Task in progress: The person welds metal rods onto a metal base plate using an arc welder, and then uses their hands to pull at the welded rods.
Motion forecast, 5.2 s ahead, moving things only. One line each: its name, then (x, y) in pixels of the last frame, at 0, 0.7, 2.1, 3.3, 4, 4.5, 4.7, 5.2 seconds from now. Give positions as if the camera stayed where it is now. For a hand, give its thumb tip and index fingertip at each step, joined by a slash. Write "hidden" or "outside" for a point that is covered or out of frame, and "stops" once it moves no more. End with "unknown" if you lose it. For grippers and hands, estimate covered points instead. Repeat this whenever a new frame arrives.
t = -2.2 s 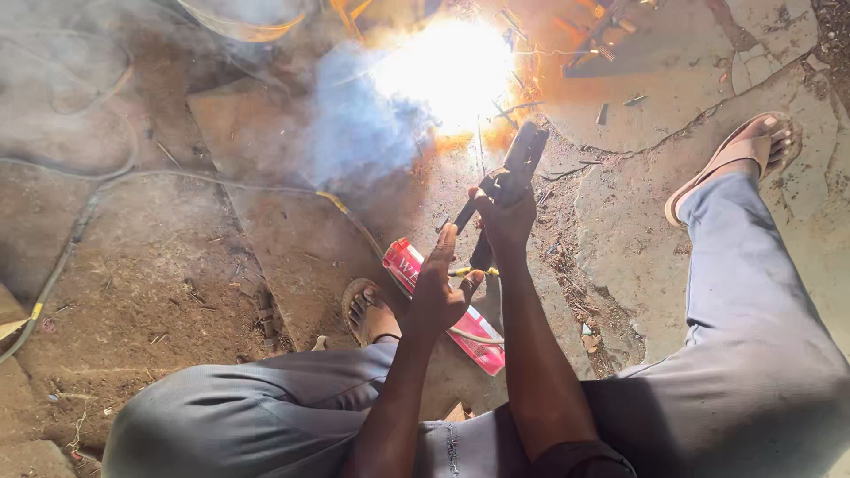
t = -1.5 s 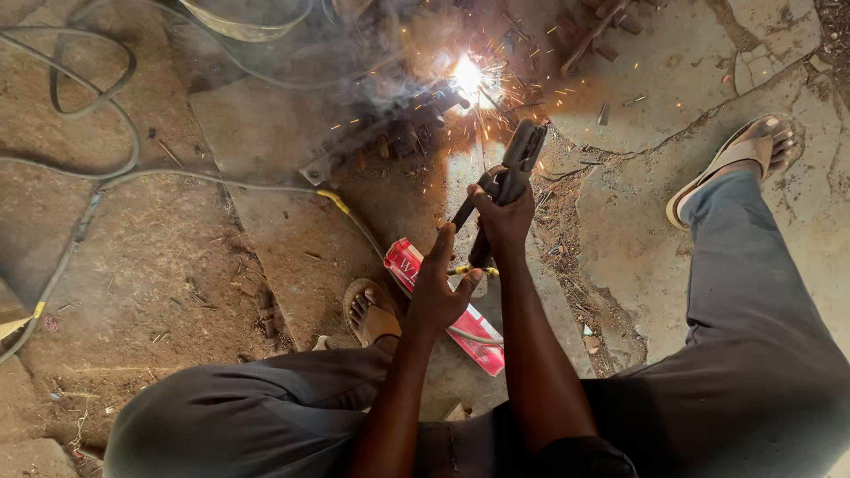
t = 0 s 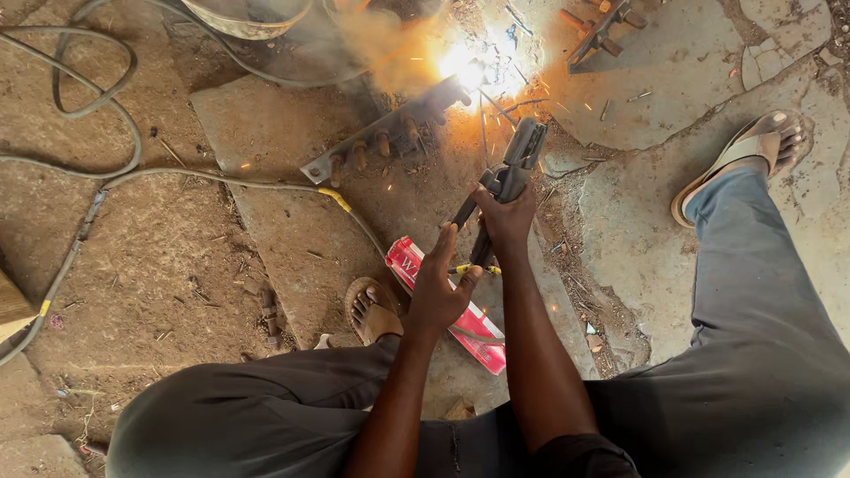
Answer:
right hand: (476, 186)/(497, 182) (474, 185)/(493, 178) (474, 184)/(495, 179) (473, 185)/(494, 168) stops

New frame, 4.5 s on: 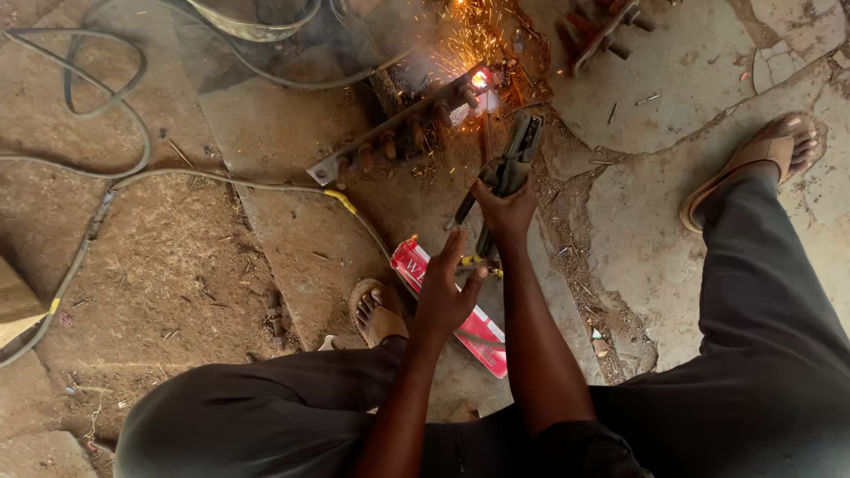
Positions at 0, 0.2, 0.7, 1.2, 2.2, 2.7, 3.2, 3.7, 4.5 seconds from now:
black welding electrode holder: (510, 178) (511, 177) (514, 172) (507, 174) (553, 235) (597, 218) (574, 235) (671, 277) (671, 277)
left hand: (484, 268)/(459, 230) (485, 269)/(460, 229) (485, 270)/(462, 231) (485, 270)/(464, 232) (499, 306)/(488, 272) (496, 345)/(482, 325) (391, 261)/(385, 267) (270, 280)/(276, 287) (376, 317)/(355, 323)
right hand: (475, 180)/(500, 167) (477, 182)/(500, 167) (478, 178)/(503, 165) (476, 176)/(500, 167) (553, 240)/(569, 219) (591, 225)/(612, 196) (583, 207)/(606, 193) (554, 216)/(577, 197) (529, 193)/(548, 166)

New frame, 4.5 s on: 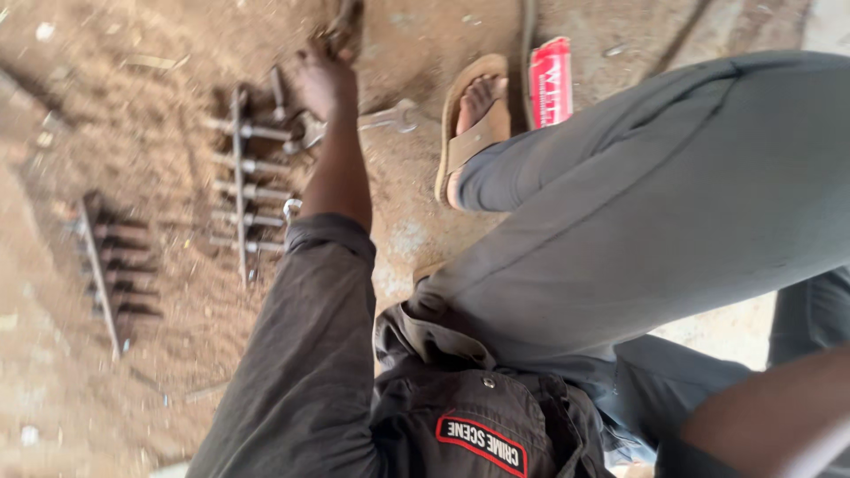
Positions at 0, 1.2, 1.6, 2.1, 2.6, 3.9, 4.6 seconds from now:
rusty threaded bolt: (345, 29) (840, 335) outside (831, 131) (816, 177) outside (818, 109)
left hand: (343, 56)/(309, 44) (649, 335)/(678, 306) (756, 294)/(770, 275) (814, 167)/(768, 174) (791, 151)/(777, 152) (788, 164)/(772, 184) (749, 159)/(756, 138)
right hand: (708, 35)/(760, 12) (761, 420)/(776, 340) outside outside outside outside (752, 99)/(744, 109)

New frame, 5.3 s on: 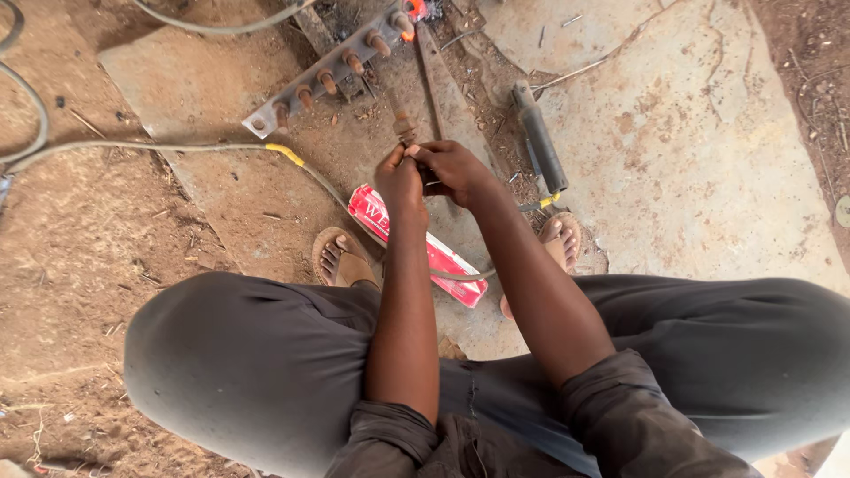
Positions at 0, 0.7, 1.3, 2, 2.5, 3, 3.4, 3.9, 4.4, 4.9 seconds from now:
rusty threaded bolt: (402, 123) (444, 2) (438, 5) (442, 13) (428, 22) (424, 26) (420, 27) (430, 25) (482, 39) (476, 141)
left hand: (411, 147)/(420, 146) (437, 142)/(433, 143) (423, 144)/(421, 147) (425, 142)/(422, 146) (315, 132)/(297, 150) (301, 134)/(322, 143) (301, 133)/(321, 140) (299, 132)/(317, 140) (300, 129)/(321, 138) (308, 123)/(330, 134)
right hand: (412, 148)/(410, 155) (454, 37)/(463, 25) (448, 38)/(458, 24) (453, 40)/(461, 36) (444, 37)/(455, 41) (440, 43)/(454, 57) (433, 50)/(455, 62) (445, 34)/(465, 57) (491, 62)/(498, 80) (506, 123)/(515, 109)

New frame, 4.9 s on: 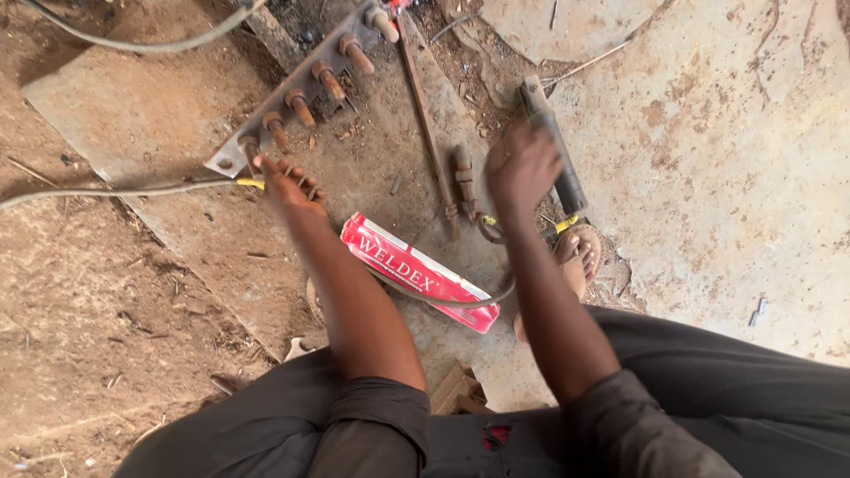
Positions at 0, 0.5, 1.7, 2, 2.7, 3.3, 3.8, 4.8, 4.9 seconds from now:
black welding electrode holder: (554, 146) (537, 134) (444, 102) (446, 104) (440, 105) stops
left hand: (259, 160)/(290, 168) (277, 141)/(313, 153) (277, 140)/(309, 151) stops
right hand: (504, 140)/(516, 122) (514, 147)/(535, 132) (426, 145)/(465, 99) (429, 143)/(465, 103) (426, 144)/(464, 112) (427, 142)/(465, 107) (425, 141)/(460, 105) stops

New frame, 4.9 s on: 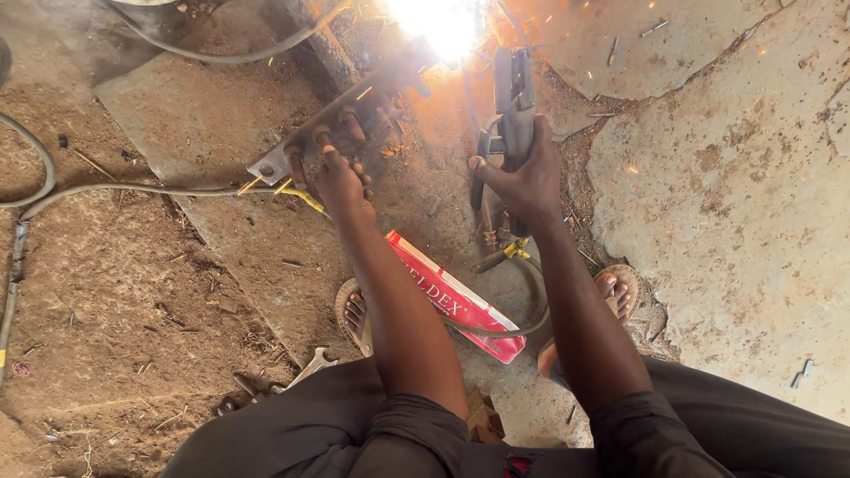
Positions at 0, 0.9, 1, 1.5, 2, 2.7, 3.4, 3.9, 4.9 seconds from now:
right hand: (473, 160)/(516, 130) (475, 158)/(511, 128) (474, 160)/(511, 128) (473, 158)/(510, 126) (472, 156)/(511, 123) (470, 157)/(507, 123) (471, 146)/(500, 116) (470, 149)/(501, 121) (465, 140)/(498, 111)

